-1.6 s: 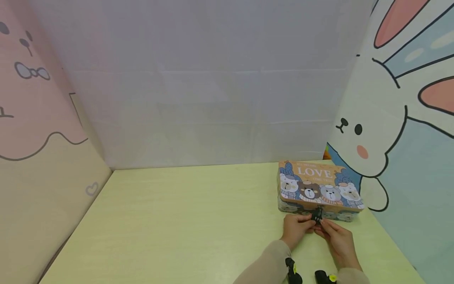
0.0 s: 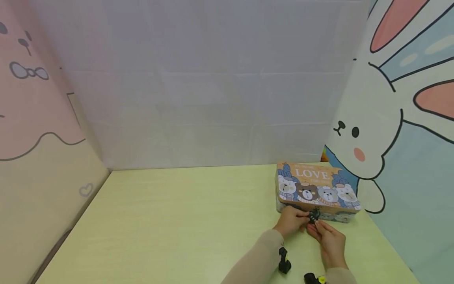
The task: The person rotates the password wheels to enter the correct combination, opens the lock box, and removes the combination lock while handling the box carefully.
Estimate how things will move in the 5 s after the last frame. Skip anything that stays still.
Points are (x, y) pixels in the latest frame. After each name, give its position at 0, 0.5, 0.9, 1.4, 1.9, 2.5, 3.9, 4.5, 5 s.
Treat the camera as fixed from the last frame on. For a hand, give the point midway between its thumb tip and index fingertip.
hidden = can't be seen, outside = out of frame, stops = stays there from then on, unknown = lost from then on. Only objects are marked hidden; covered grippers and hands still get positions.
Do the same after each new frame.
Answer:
small black combination padlock: (314, 216) (315, 216) (315, 216) (315, 216) (318, 216) (315, 218) (306, 216) (299, 214) (293, 214)
left hand: (309, 218) (310, 216) (310, 216) (311, 215) (313, 214) (310, 216) (301, 217) (294, 215) (289, 214)
right hand: (315, 220) (317, 221) (317, 221) (318, 221) (320, 221) (318, 221) (311, 217) (303, 215) (295, 214)

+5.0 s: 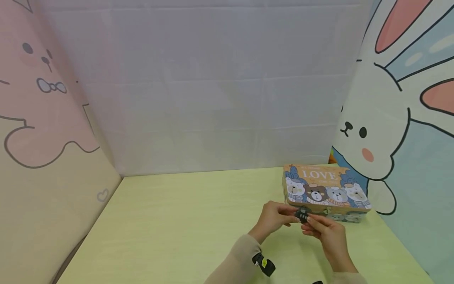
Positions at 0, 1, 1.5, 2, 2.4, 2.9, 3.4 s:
small black combination padlock: (302, 215) (285, 223) (275, 229) (266, 241) (261, 252) (259, 263) (258, 269)
left hand: (299, 215) (281, 223) (271, 230) (264, 242) (259, 257) (257, 268) (255, 276)
right hand: (305, 215) (286, 226) (275, 232) (267, 243) (262, 256) (259, 268) (261, 278)

